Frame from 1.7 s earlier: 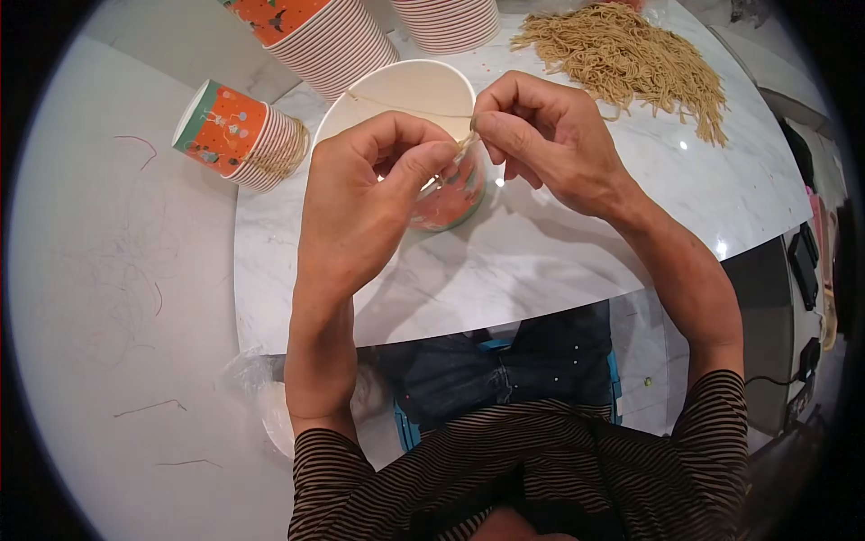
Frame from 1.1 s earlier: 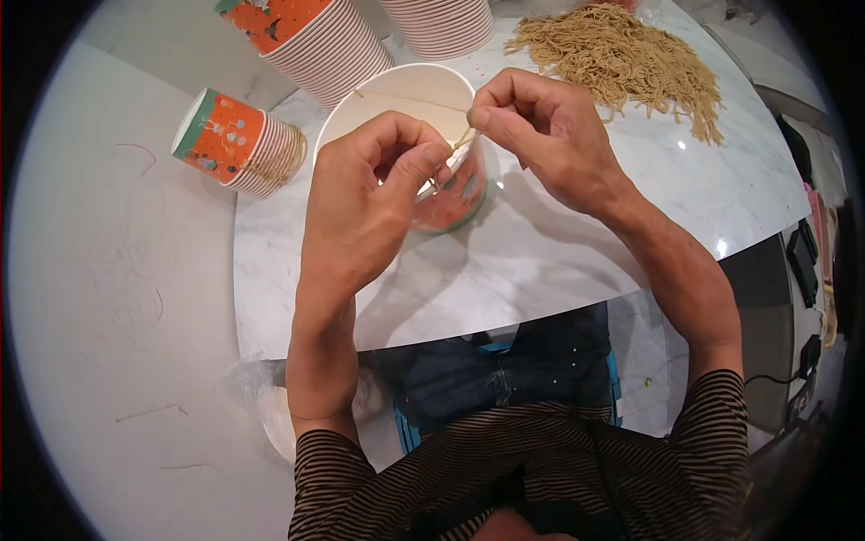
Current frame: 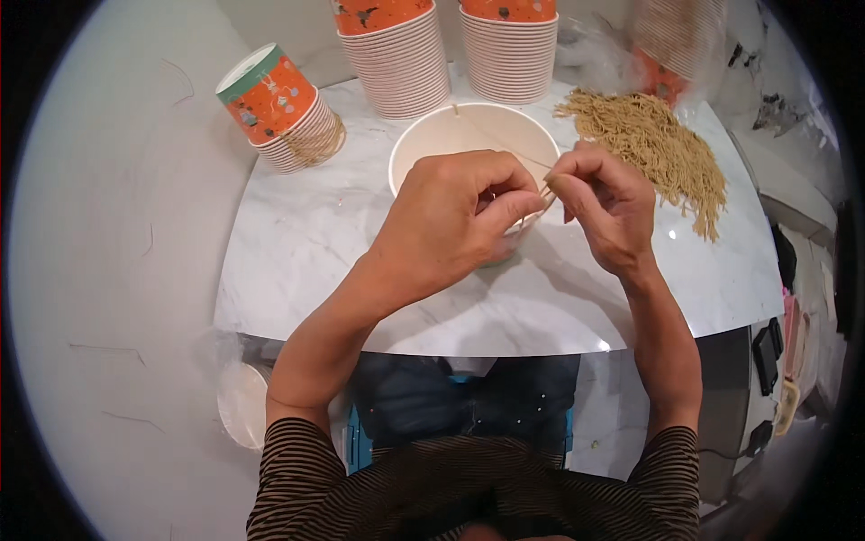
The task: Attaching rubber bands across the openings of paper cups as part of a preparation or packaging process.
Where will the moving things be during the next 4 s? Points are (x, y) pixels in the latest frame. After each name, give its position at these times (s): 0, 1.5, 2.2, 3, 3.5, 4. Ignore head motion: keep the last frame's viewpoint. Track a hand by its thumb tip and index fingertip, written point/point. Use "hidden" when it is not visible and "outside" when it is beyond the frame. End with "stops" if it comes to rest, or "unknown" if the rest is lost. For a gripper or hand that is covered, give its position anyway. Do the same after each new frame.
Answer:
tan string handle: (532, 161) (555, 199) (564, 207) (563, 211) (542, 203) (487, 135)
left hand: (531, 204)/(520, 203) (485, 228)/(501, 215) (486, 230)/(504, 217) (478, 224)/(495, 207) (452, 190)/(464, 178) (389, 136)/(409, 130)
right hand: (552, 181)/(550, 180) (557, 258)/(533, 234) (556, 258)/(543, 242) (545, 260)/(512, 232) (562, 241)/(572, 205) (564, 209)/(565, 187)

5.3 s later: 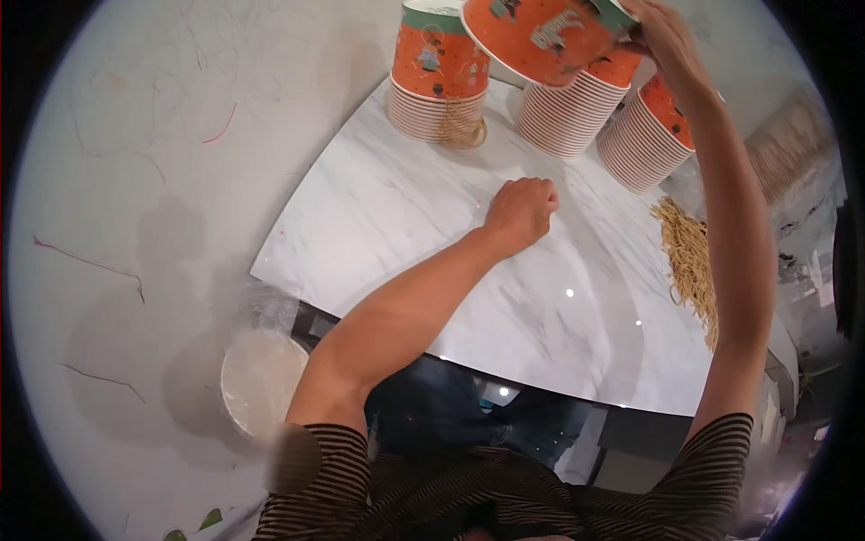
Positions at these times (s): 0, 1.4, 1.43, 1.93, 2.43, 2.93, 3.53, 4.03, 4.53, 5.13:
orange paper bucket with green base: (547, 32) (447, 42) stops
orange paper bucket with green base: (668, 108) (668, 108) (668, 108) (668, 108) (668, 108) (668, 108) (677, 106) (675, 105) (665, 157) (637, 243)
left hand: (549, 206)/(547, 207) (553, 213)/(552, 217) (551, 213)/(550, 216) (547, 211)/(544, 215) (542, 209)/(544, 208) (540, 205)/(536, 206) (646, 167)/(666, 154) (656, 162)/(667, 146) (681, 169)/(682, 126) (617, 261)/(638, 259)
right hand: outside/(609, 5) (484, 2)/(481, 14) (486, 4)/(483, 16) (483, 10)/(476, 26) (511, 132)/(515, 130) (653, 227)/(654, 220) (692, 87)/(693, 86) (702, 83)/(703, 80) unknown

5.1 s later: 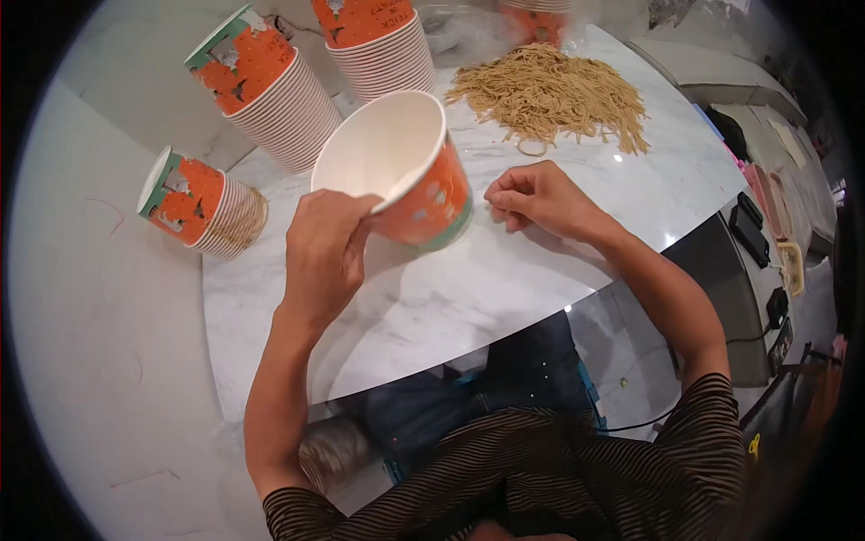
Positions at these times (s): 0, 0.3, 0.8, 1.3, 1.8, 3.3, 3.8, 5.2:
orange paper bucket with green base: (397, 170) (397, 178) (395, 180) (395, 180) (395, 180) (395, 180) (395, 180) (362, 195)
tan string handle: hidden hidden hidden (593, 113) (570, 136) (496, 343) (492, 344) (518, 314)
left hand: (370, 219)/(376, 202) (390, 245)/(395, 221) (529, 291)/(543, 277) (573, 158)/(571, 170) (563, 111)/(569, 122) (441, 267)/(447, 262) (447, 279)/(448, 272) (391, 236)/(388, 191)
right hand: (496, 189)/(493, 196) (575, 137)/(570, 134) (571, 111)/(573, 113) (588, 94)/(586, 103) (574, 126)/(572, 133) (495, 197)/(481, 195) (434, 269)/(425, 257) (444, 187)/(438, 189)

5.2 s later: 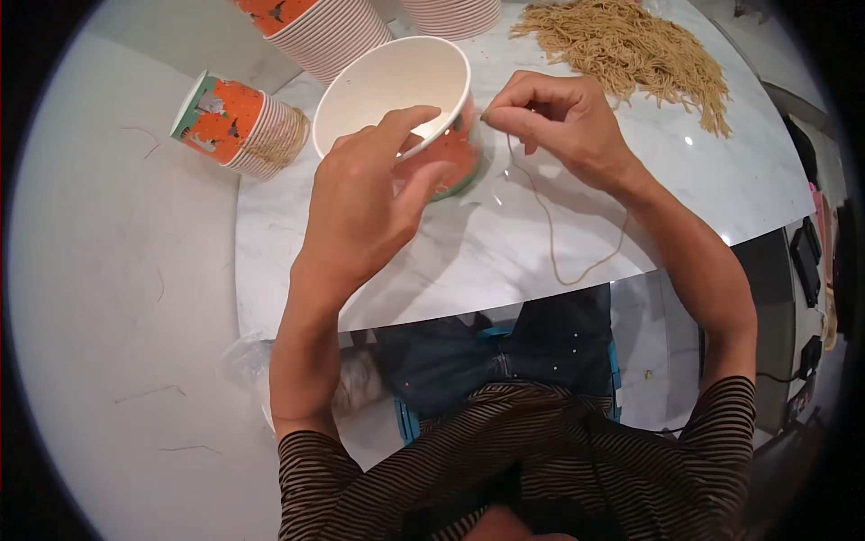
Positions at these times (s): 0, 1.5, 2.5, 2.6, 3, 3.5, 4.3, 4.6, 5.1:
orange paper bucket with green base: (403, 118) (427, 112) (426, 124) (426, 124) (427, 125) (436, 140) (390, 128) (387, 130) (375, 133)
tan string handle: (558, 277) (560, 278) (561, 277) (561, 277) (559, 276) (550, 239) (511, 118) (504, 110) (509, 100)
left hand: (430, 165)/(431, 115) (472, 150)/(462, 106) (464, 125)/(472, 121) (466, 125)/(471, 123) (466, 127)/(466, 125) (456, 86)/(467, 84) (480, 113)/(475, 117) (473, 108)/(468, 120) (480, 111)/(473, 114)
right hand: (496, 119)/(490, 121) (508, 142)/(517, 143) (510, 137)/(517, 137) (509, 137)/(517, 137) (501, 146)/(505, 145) (491, 151)/(494, 175) (521, 122)/(503, 128) (537, 125)/(506, 127) (499, 144)/(499, 134)

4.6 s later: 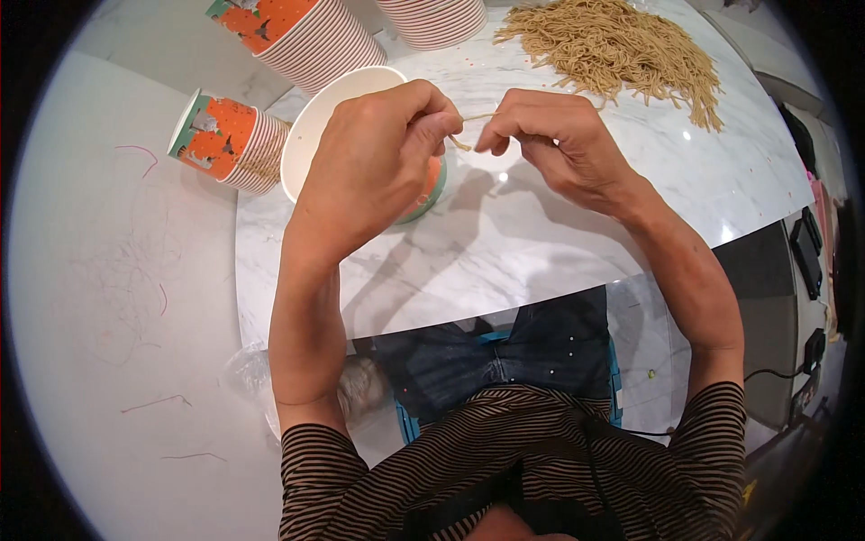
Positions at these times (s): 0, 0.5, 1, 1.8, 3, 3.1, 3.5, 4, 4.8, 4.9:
orange paper bucket with green base: (368, 145) (357, 148) (386, 167) (365, 167) (361, 171) stops
tan string handle: (480, 118) (486, 108) (473, 132) (471, 151) (473, 146) (473, 147) (477, 147) (473, 138) (467, 149) (470, 148)
left hand: (448, 119)/(445, 131) (457, 121)/(451, 123) (453, 125)/(455, 103) (453, 156)/(460, 133) (460, 142)/(460, 138) (460, 145)/(460, 139) (465, 146)/(460, 140) (447, 136)/(450, 131) stops
right hand: (515, 131)/(483, 135) (478, 152)/(478, 142) (489, 148)/(489, 149) (483, 151)/(480, 155) (478, 145)/(482, 146) (479, 145)/(484, 146) (477, 146)/(484, 143) (475, 148)/(475, 142) stops

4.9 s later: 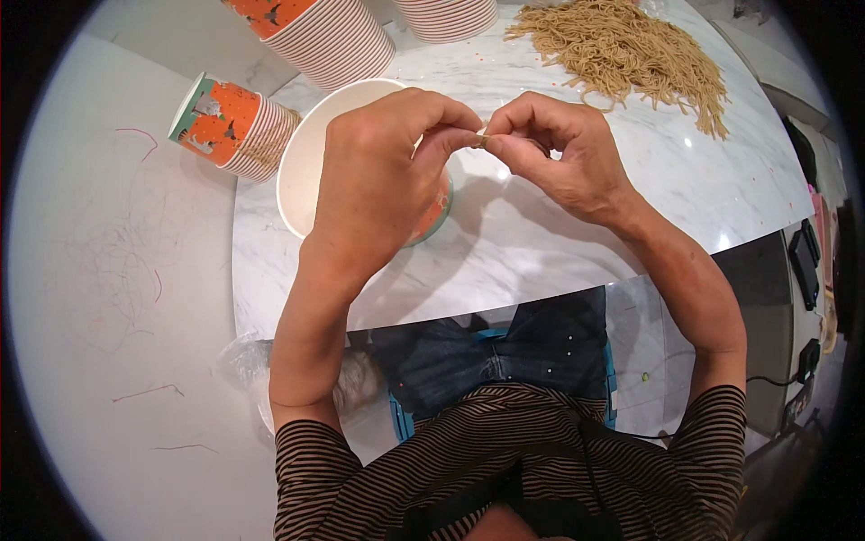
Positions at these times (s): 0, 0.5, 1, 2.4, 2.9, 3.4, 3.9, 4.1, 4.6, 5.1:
orange paper bucket with green base: (368, 164) (366, 163) (374, 162) (371, 166) (368, 166) (376, 165) (377, 169) (377, 168) (381, 169) (355, 177)
tan string handle: (482, 141) (484, 141) (488, 141) (484, 139) (481, 138) (480, 137) (472, 129) (476, 127) (503, 121) (502, 127)
left hand: (463, 132)/(463, 123) (460, 138)/(464, 127) (469, 132)/(467, 105) (462, 138)/(459, 101) (451, 138)/(461, 106) (449, 127)/(455, 94) (436, 111)/(436, 79) (432, 107)/(435, 78) (430, 106)/(431, 83) (433, 124)/(438, 103)
right hand: (491, 145)/(489, 140) (495, 146)/(494, 141) (495, 146)/(490, 146) (501, 149)/(488, 137) (493, 148)/(483, 142) (500, 140)/(492, 144) (502, 139)/(496, 148) (503, 136)/(501, 146) (520, 101)/(510, 123) (522, 121)/(525, 136)

